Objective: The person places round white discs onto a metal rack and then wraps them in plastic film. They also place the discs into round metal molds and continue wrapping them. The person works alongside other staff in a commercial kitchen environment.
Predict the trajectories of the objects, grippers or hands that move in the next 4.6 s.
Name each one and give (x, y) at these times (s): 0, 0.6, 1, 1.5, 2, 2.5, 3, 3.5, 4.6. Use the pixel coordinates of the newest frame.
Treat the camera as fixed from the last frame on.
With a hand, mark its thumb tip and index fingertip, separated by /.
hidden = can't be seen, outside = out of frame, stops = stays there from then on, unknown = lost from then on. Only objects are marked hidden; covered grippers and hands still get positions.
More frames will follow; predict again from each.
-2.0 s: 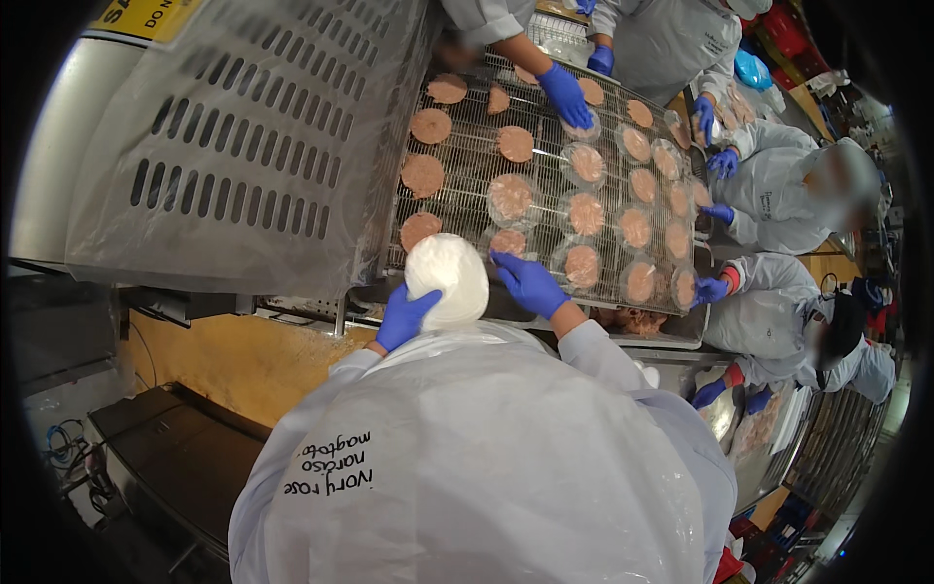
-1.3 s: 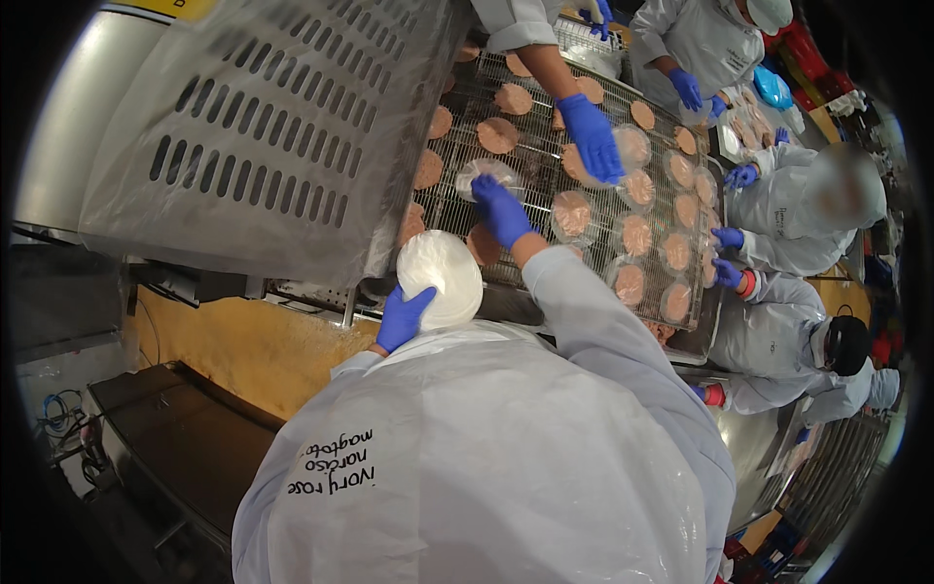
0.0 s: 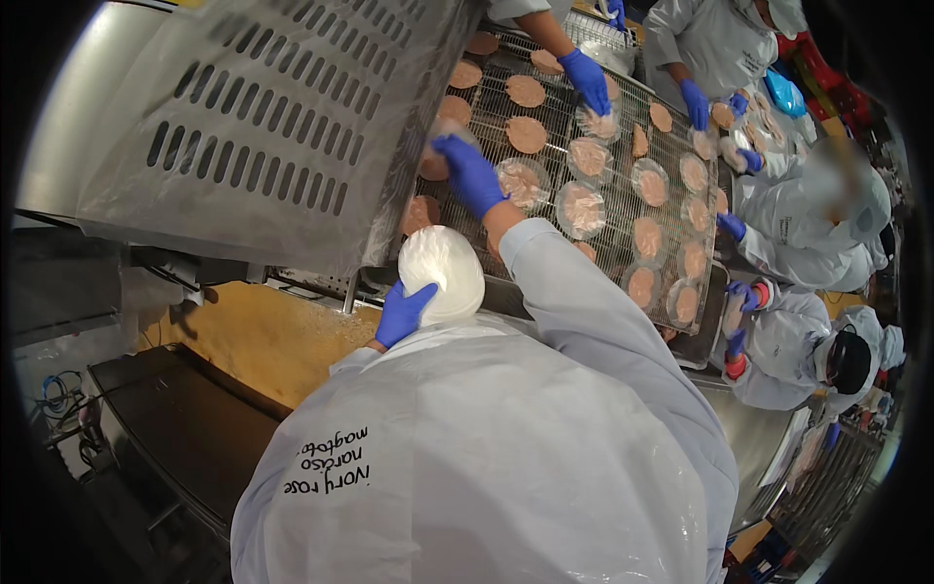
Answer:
stack of round white film discs: (442, 274) (392, 277) (385, 264) (401, 258) (370, 248) (351, 251) (355, 249) (336, 249) (306, 246)
clear round film sheet: (447, 143) (510, 191) (510, 191) (510, 191) hidden hidden hidden hidden hidden
clear round film sheet: hidden hidden (459, 219) (424, 228) (424, 228) hidden hidden hidden hidden
clear round film sheet: hidden hidden hidden hidden hidden hidden hidden (376, 166) (390, 183)
left hand: (432, 288)/(427, 274) (383, 289)/(382, 280) (375, 273)/(377, 264) (387, 260)/(392, 242) (356, 252)/(370, 245) (339, 255)/(343, 248) (342, 249)/(346, 245) (326, 250)/(329, 250) (296, 249)/(301, 247)
right hand: (444, 173)/(437, 159) (570, 244)/(563, 232) (480, 239)/(470, 230) (396, 248)/(409, 235) (372, 240)/(382, 219) (423, 183)/(427, 181) (402, 245)/(407, 240) (389, 170)/(391, 155) (342, 237)/(340, 218)

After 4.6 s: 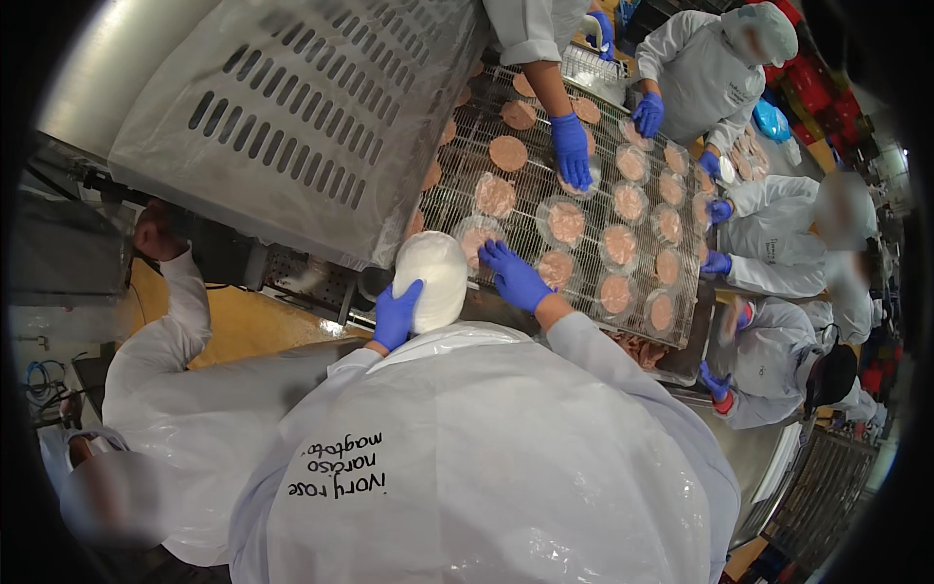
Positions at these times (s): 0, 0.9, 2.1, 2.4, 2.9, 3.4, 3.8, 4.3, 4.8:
stack of round white film discs: (432, 279) (347, 308) (282, 331) (282, 332) (290, 322) (281, 320) (282, 311) (282, 292) (276, 286)
clear round film sheet: hidden (351, 252) (363, 321) (363, 321) hidden hidden hidden hidden hidden
clear round film sheet: hidden hidden hidden hidden hidden hidden hidden (396, 240) (344, 240)
left hand: (421, 283)/(419, 278) (333, 311)/(334, 305) (264, 336)/(271, 328) (266, 332)/(274, 325) (273, 324)/(281, 315) (263, 323)/(270, 316) (266, 310)/(275, 304) (270, 291)/(278, 285) (260, 285)/(268, 281)
right hand: (485, 274)/(486, 250) (396, 274)/(397, 262) (433, 244)/(430, 226) (475, 273)/(473, 266) (435, 332)/(436, 313) (341, 184)/(340, 166) (475, 292)/(470, 263) (402, 258)/(396, 247) (322, 252)/(320, 242)

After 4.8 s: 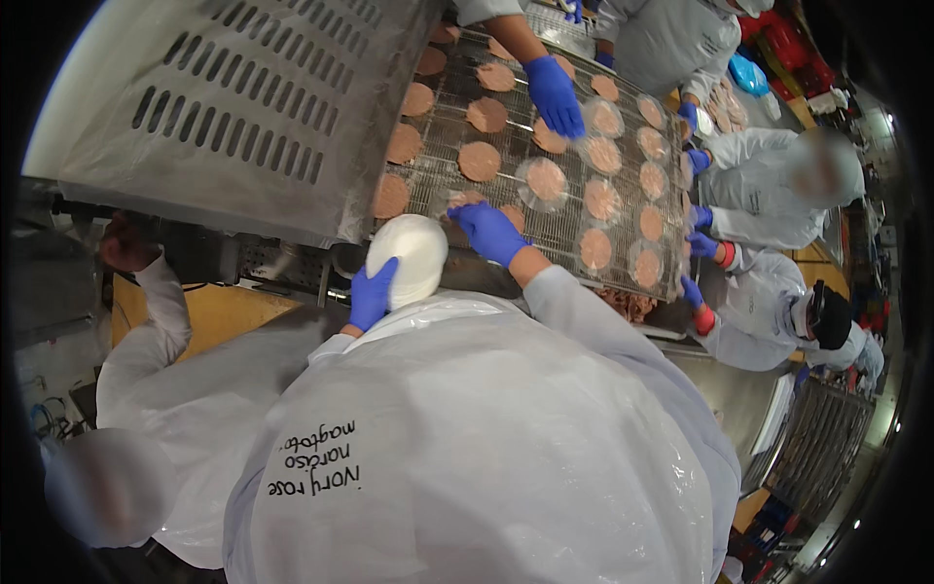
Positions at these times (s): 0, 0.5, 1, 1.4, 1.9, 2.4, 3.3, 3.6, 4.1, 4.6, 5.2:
stack of round white film discs: (407, 258) (404, 248) (369, 247) (362, 249) (329, 265) (314, 268) (277, 287) (285, 277) (251, 294) (241, 286) (203, 284)
clear round film sheet: (464, 209) (484, 219) hidden hidden hidden hidden hidden hidden hidden hidden hidden
clear round film sheet: hidden hidden hidden (364, 203) (359, 227) (359, 227) hidden hidden hidden hidden hidden
clear round film sheet: hidden hidden hidden hidden (360, 185) (379, 160) (379, 160) hidden hidden hidden hidden
clear round film sheet: hidden hidden hidden hidden hidden hidden hidden hidden (270, 153) (250, 165) (250, 165)
left hand: (394, 260)/(392, 254) (387, 248)/(386, 242) (357, 252)/(358, 247) (347, 253)/(348, 248) (316, 269)/(317, 263) (301, 268)/(304, 264) (263, 294)/(267, 287) (270, 280)/(275, 274) (237, 301)/(244, 294) (228, 291)/(234, 285) (190, 292)/(198, 284)
right hand: (457, 223)/(451, 213) (497, 160)/(499, 155) (419, 165)/(417, 158) (424, 207)/(421, 195) (386, 173)/(389, 167) (378, 251)/(370, 236) (323, 239)/(325, 232) (300, 233)/(303, 230) (311, 134)/(313, 129) (258, 246)/(266, 238) (251, 171)/(255, 166)

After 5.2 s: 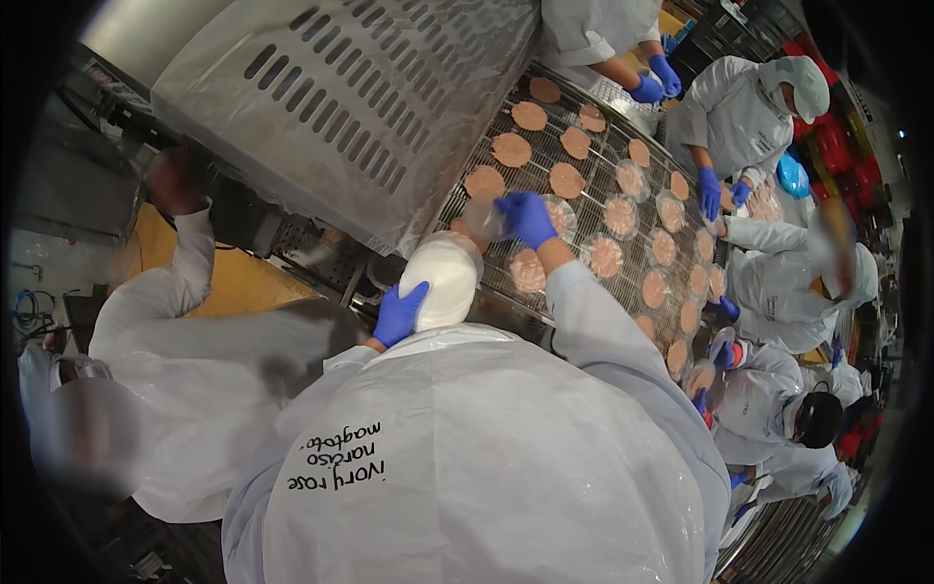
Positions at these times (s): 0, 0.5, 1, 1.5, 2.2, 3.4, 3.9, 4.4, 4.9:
stack of round white film discs: (439, 283) (425, 271) (401, 259) (370, 250) (357, 228) (335, 214) (326, 203) (325, 197) (307, 190)
clear round film sheet: (485, 218) (493, 189) hidden hidden hidden hidden hidden hidden hidden
clear round film sheet: hidden hidden (446, 214) (447, 162) hidden hidden hidden hidden hidden
left hand: (428, 286)/(425, 279) (414, 276)/(412, 270) (389, 259)/(390, 255) (359, 251)/(361, 247) (346, 229)/(349, 226) (325, 214)/(327, 211) (316, 203)/(319, 201) (315, 197)/(318, 197) (296, 189)/(300, 188)
right hand: (506, 204)/(504, 198) (479, 265)/(478, 252) (464, 212)/(455, 204) (436, 178)/(434, 166) (408, 180)/(409, 184) (376, 176)/(377, 176) (365, 145)/(365, 141) (393, 155)/(397, 158) (339, 127)/(340, 118)

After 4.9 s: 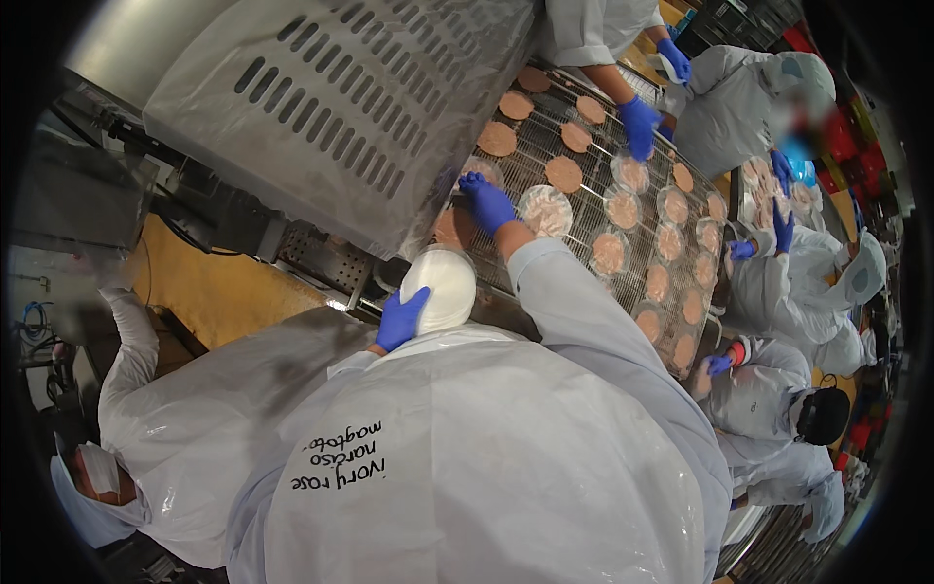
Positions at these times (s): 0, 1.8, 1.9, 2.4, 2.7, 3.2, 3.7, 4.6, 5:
stack of round white film discs: (439, 289) (411, 244) (413, 241) (391, 242) (383, 243) (377, 242) (346, 234) (325, 217) (296, 223)
clear round film sheet: hidden hidden hidden hidden hidden (402, 223) (425, 217) hidden hidden
left hand: (427, 291)/(425, 283) (403, 246)/(405, 244) (404, 244)/(405, 241) (382, 244)/(385, 241) (374, 245)/(377, 242) (370, 242)/(373, 239) (342, 237)/(348, 236) (319, 224)/(325, 222) (293, 227)/(297, 225)
right hand: (466, 191)/(463, 177) (443, 220)/(442, 213) (437, 216)/(444, 215) (444, 168)/(446, 162) (420, 207)/(418, 200) (414, 213)/(418, 215) (367, 212)/(377, 206) (349, 214)/(357, 212) (363, 147)/(368, 144)

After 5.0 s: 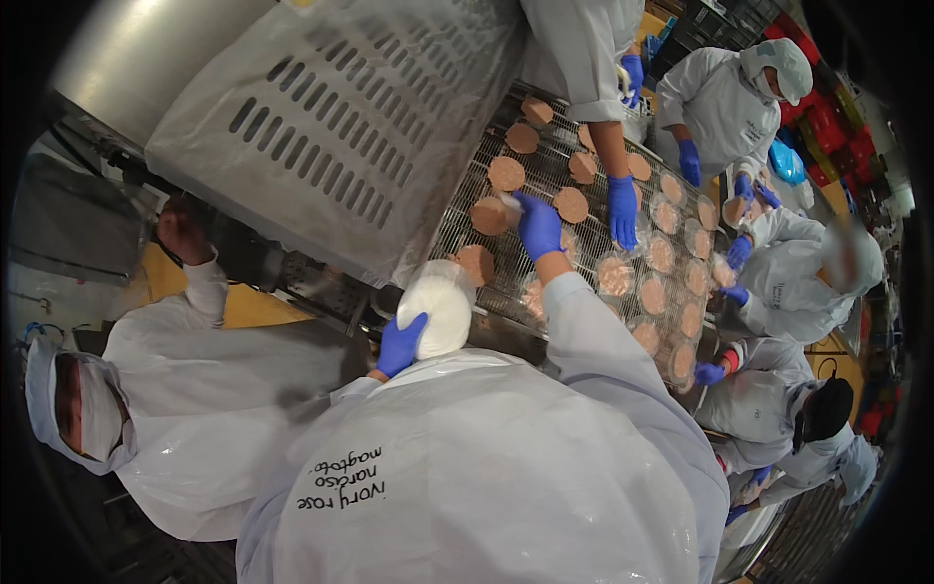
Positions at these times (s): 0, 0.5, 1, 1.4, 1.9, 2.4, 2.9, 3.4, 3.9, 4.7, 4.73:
stack of round white film discs: (436, 311) (446, 301) (442, 304) (443, 311) (467, 318) (578, 323) (627, 400) stops
small stack of round white discs: hidden hidden hidden hidden (577, 477) (577, 477) (577, 477) (577, 468) (605, 438) (583, 456) (583, 456)
clear round film sheet: (504, 210) (518, 225) (518, 225) (518, 225) (518, 225) (518, 225) hidden hidden hidden hidden hidden
left hand: (427, 314)/(423, 307) (435, 306)/(432, 298) (435, 306)/(433, 300) (438, 308)/(438, 303) (464, 310)/(469, 307) (577, 314)/(584, 311) (645, 354)/(655, 357) (647, 365)/(664, 363) (603, 433)/(618, 432) (594, 447)/(607, 441) (594, 448)/(607, 442)
right hand: (507, 212)/(507, 207) (494, 299)/(492, 272) (456, 280)/(459, 270) (453, 294)/(456, 287) (481, 311)/(488, 309) (588, 328)/(596, 327) (589, 418)/(594, 414) (578, 462)/(580, 477) (595, 456)/(599, 454) (574, 487)/(581, 500) (573, 488)/(580, 500)

